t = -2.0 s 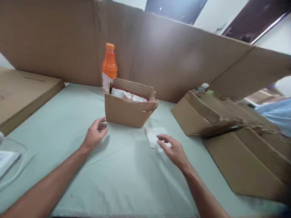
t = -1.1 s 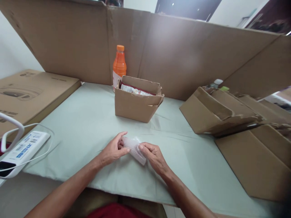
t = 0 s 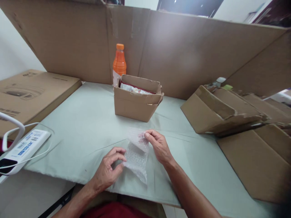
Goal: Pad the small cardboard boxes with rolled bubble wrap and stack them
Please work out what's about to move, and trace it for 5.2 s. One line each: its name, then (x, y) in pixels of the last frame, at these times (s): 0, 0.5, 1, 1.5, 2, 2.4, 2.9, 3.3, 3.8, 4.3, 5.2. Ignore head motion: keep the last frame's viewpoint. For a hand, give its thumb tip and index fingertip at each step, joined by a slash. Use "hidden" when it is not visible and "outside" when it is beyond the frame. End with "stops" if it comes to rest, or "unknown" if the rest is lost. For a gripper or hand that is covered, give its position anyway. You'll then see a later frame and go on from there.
clear bubble wrap piece: (137, 156) (135, 159) (135, 155) (134, 154) (135, 151) (135, 150) (134, 149) (134, 148) stops
left hand: (121, 164)/(125, 163) (115, 178)/(122, 178) (119, 171)/(123, 173) (121, 160)/(124, 163) (121, 157)/(124, 155) (121, 158)/(125, 154) (120, 158)/(124, 149) (124, 167)/(128, 160) (122, 165)/(125, 165) stops
right hand: (145, 132)/(143, 137) (148, 136)/(145, 128) (144, 152)/(137, 145) (142, 177)/(136, 157) (143, 161)/(140, 150) (143, 162)/(139, 155) (139, 171)/(135, 163) (139, 168)/(135, 164) (139, 166)/(136, 164) stops

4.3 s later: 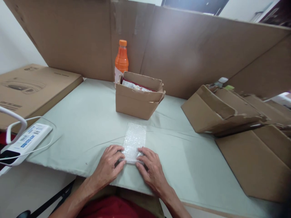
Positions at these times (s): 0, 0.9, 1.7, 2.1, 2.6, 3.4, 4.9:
clear bubble wrap piece: (135, 144) (135, 143) (134, 143) (134, 143) (134, 142) (135, 143) (129, 149)
left hand: (122, 158)/(125, 160) (122, 158)/(125, 159) (122, 158)/(124, 159) (122, 158)/(124, 159) (122, 158)/(124, 158) (122, 160)/(124, 159) (123, 150)/(125, 142)
right hand: (139, 161)/(136, 160) (139, 161)/(137, 160) (138, 161)/(137, 159) (138, 161)/(137, 160) (139, 161)/(137, 159) (139, 161)/(137, 160) (135, 160)/(130, 152)

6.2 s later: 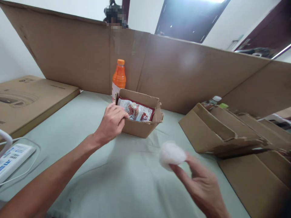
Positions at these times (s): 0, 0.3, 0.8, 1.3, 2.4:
small cardboard box with snack packets: (138, 116) (132, 132) (128, 140) (117, 140) (254, 198)
clear bubble wrap piece: (172, 156) (187, 128) (143, 136) (119, 140) hidden
left hand: (123, 117)/(128, 119) (114, 145)/(122, 148) (104, 163)/(115, 162) (103, 152)/(100, 140) (216, 197)/(216, 171)
right hand: (172, 162)/(170, 158) (181, 139)/(178, 135) (132, 138)/(127, 138) (147, 161)/(149, 146) outside

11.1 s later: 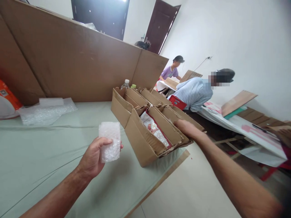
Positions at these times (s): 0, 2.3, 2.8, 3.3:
clear bubble wrap piece: (110, 141) (87, 150) (88, 152) (95, 153)
left hand: (114, 139)/(115, 137) (90, 145)/(88, 143) (92, 146)/(92, 144) (97, 148)/(98, 138)

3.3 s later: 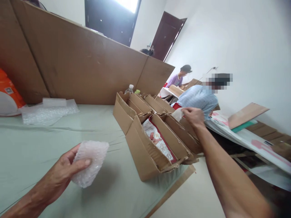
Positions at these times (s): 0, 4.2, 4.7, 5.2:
clear bubble wrap piece: (90, 162) (56, 102) (45, 98) (28, 99)
left hand: (93, 157)/(95, 145) (66, 122)/(61, 109) (63, 118)/(52, 107) (44, 113)/(36, 108)

